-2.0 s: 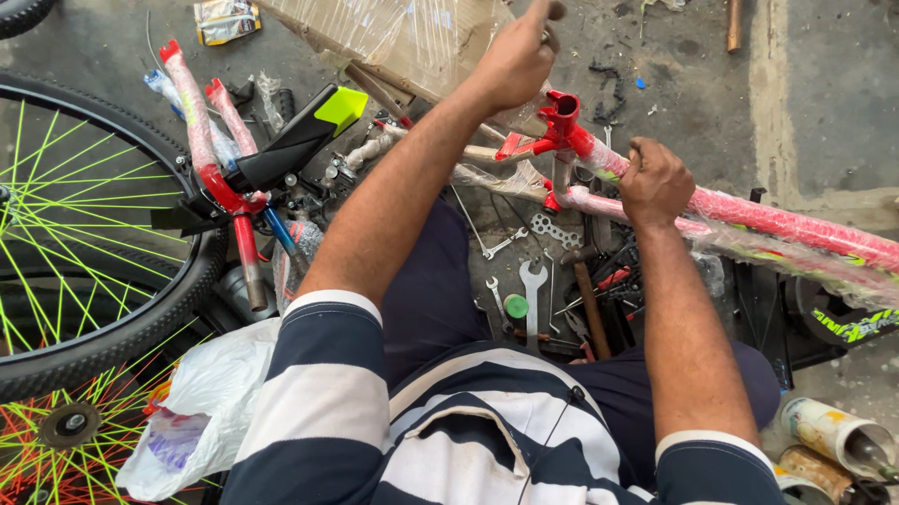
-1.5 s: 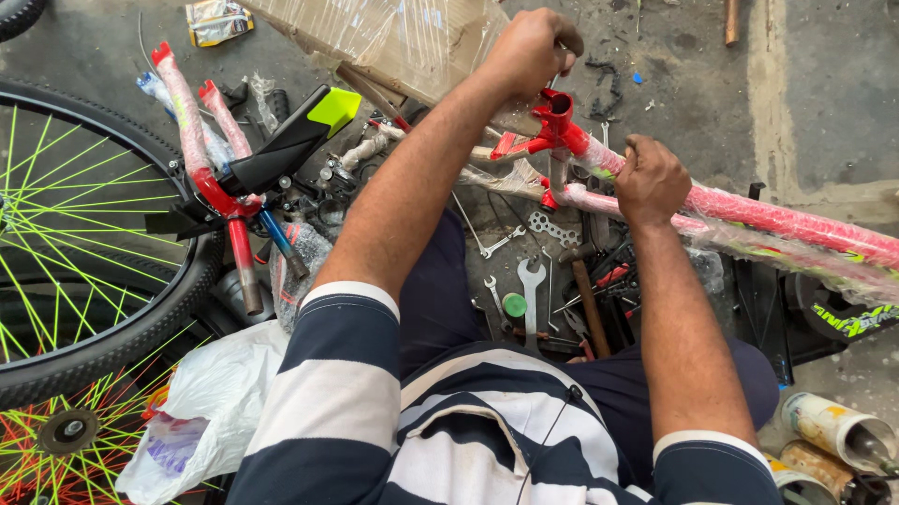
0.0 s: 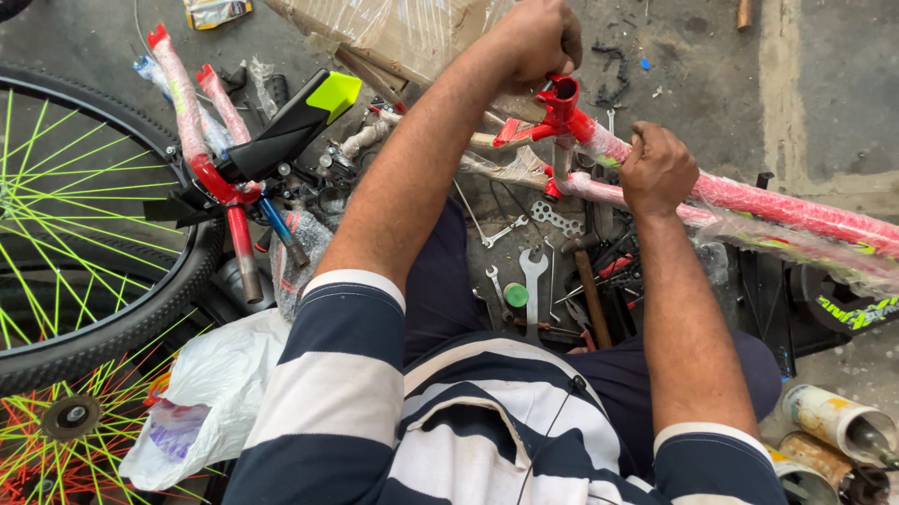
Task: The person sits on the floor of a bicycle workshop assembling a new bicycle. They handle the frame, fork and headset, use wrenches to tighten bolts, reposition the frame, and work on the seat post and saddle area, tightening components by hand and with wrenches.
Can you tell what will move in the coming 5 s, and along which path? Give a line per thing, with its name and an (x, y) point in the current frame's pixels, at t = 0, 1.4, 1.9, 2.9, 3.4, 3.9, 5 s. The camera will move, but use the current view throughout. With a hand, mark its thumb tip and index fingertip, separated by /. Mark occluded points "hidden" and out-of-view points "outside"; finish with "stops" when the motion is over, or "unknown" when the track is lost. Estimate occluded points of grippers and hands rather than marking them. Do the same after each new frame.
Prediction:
red bicycle frame in plastic wrap: (723, 195) (723, 195) (726, 194) (730, 194) (700, 186) (681, 178) (728, 192)
left hand: (568, 70)/(575, 61) (566, 70)/(561, 64) (548, 70)/(566, 72) (529, 98)/(563, 67) (553, 92)/(570, 66) (559, 103)/(577, 69) (537, 98)/(563, 70)
right hand: (636, 135)/(636, 126) (637, 136)/(636, 127) (640, 136)/(639, 127) (556, 121)/(556, 111) (560, 116)/(560, 110) (558, 148)/(563, 134) (541, 118)/(539, 102)

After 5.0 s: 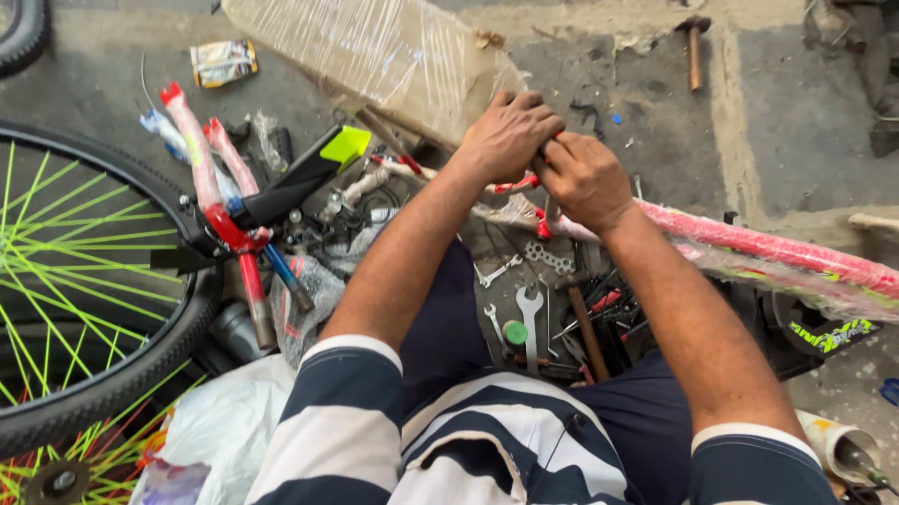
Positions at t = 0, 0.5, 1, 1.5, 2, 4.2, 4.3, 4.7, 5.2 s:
red bicycle frame in plastic wrap: (709, 233) (711, 231) (731, 232) (724, 230) (690, 222) (616, 207) (585, 188) (622, 228) (622, 228)
left hand: (532, 152)/(554, 129) (530, 148)/(550, 127) (523, 152)/(550, 125) (517, 153)/(545, 123) (517, 149)/(545, 122) (552, 149)/(571, 115) (549, 146)/(567, 103) (396, 270)/(377, 255) (304, 320)/(278, 300)
right hand: (541, 171)/(538, 157) (540, 172)/(536, 159) (539, 171)/(534, 156) (540, 169)/(540, 153) (540, 161)/(528, 147) (556, 227)/(567, 209) (575, 249)/(583, 232) (577, 279)/(584, 268) (553, 298)/(557, 279)

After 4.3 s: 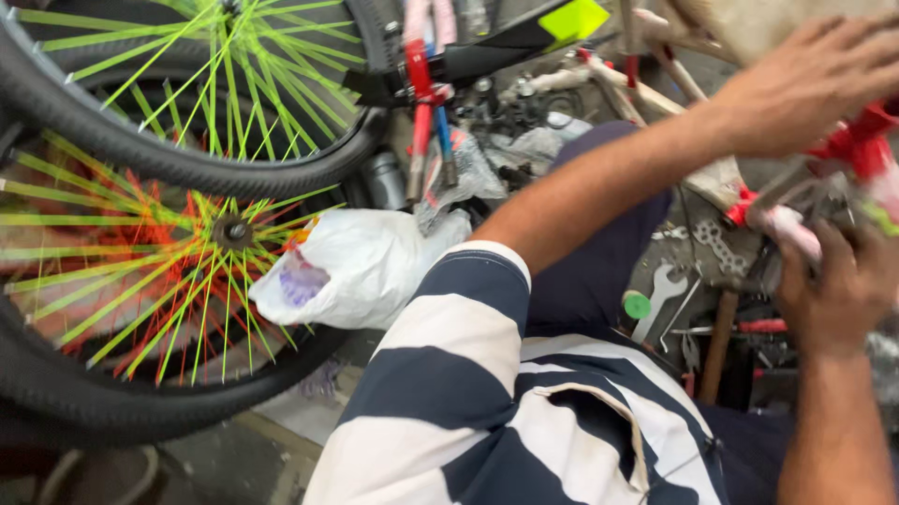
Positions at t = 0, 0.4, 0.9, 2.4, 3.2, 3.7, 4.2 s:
red bicycle frame in plastic wrap: (882, 182) outside stops
bubble-wrapped black and green saddle: hidden (543, 150) (543, 150) (559, 161) (789, 153) outside outside
left hand: (854, 108)/outside (569, 183)/(556, 159) (444, 195)/(431, 165) (527, 158)/(521, 162) (670, 145)/(704, 125) (856, 146)/outside outside
right hand: (792, 252)/(818, 237) (757, 287)/(776, 279) (716, 293)/(735, 276) (726, 327)/(742, 310) outside outside outside

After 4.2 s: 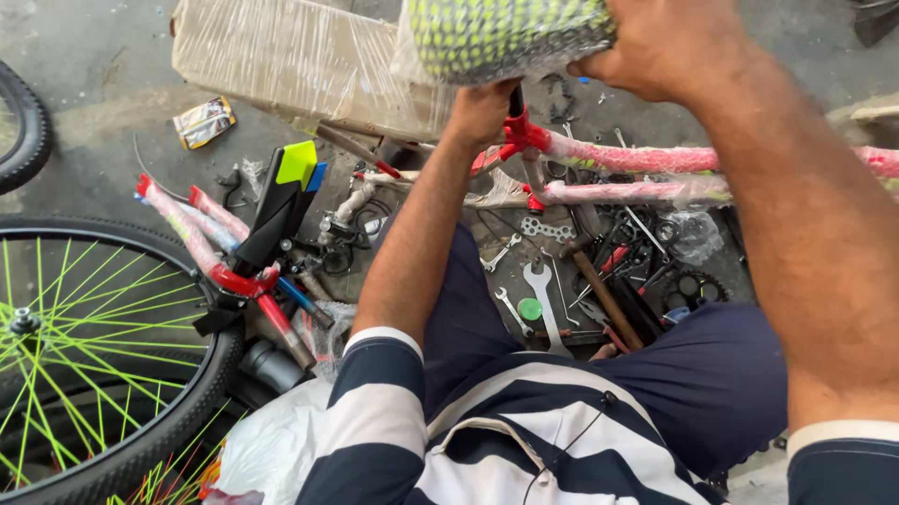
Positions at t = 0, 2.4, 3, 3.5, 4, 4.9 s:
bubble-wrapped black and green saddle: (508, 31) hidden hidden hidden hidden (556, 31)
long offset ring wrench: hidden (550, 281) (561, 293) (549, 287) (543, 219) (543, 148)
right hand: (575, 68)/(596, 12) (545, 282)/(543, 274) (556, 296)/(558, 288) (544, 290)/(543, 282) (531, 224)/(529, 233) (510, 128)/(518, 128)

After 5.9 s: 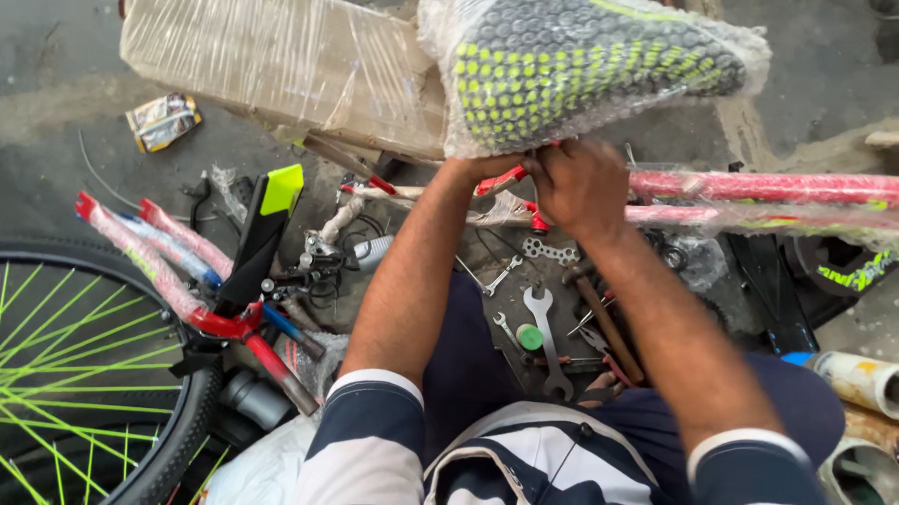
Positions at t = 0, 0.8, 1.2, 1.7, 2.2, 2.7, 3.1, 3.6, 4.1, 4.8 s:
bubble-wrapped black and green saddle: (576, 67) (569, 70) (568, 67) (562, 59) (553, 35) (540, 45) (534, 50) (540, 46) (550, 42) (555, 40)
long offset ring wrench: (593, 157) (538, 188) (621, 171) (601, 170) (640, 112) (637, 107) (628, 132) (631, 132) (640, 136) (628, 141)
left hand: (544, 148)/(551, 120) (533, 146)/(537, 126) (538, 157)/(543, 131) (538, 134)/(547, 114) (543, 113)/(558, 94) (539, 110)/(551, 102) (534, 113)/(550, 96) (539, 117)/(549, 95) (542, 107)/(552, 97) (543, 117)/(550, 104)
right hand: (530, 166)/(541, 166) (512, 164)/(516, 174) (524, 165)/(534, 164) (519, 163)/(528, 159) (539, 139)/(547, 142) (540, 142)/(550, 143) (533, 145)/(545, 144) (535, 143)/(545, 147) (532, 141)/(547, 144) (529, 135)/(538, 137)

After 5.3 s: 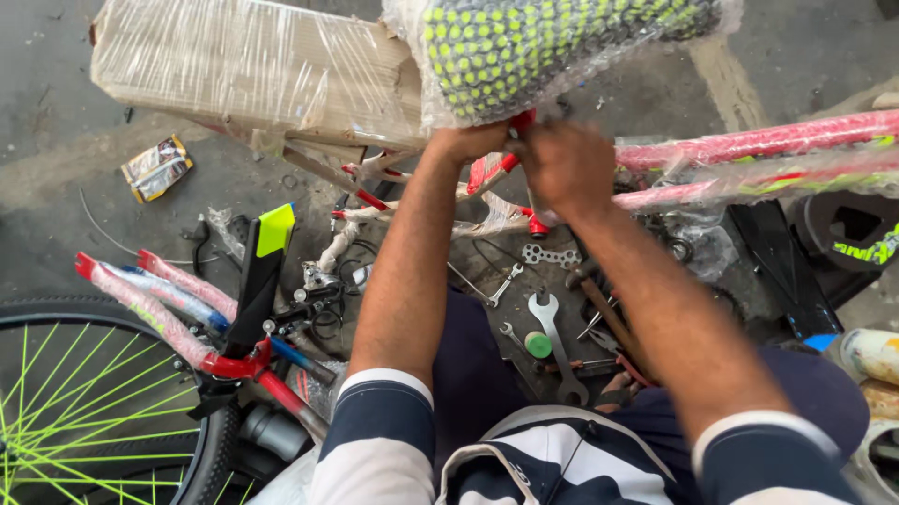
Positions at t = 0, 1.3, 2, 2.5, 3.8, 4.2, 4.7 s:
long offset ring wrench: (612, 151) (621, 133) (584, 163) (562, 172) (626, 113) (558, 178) (559, 176)

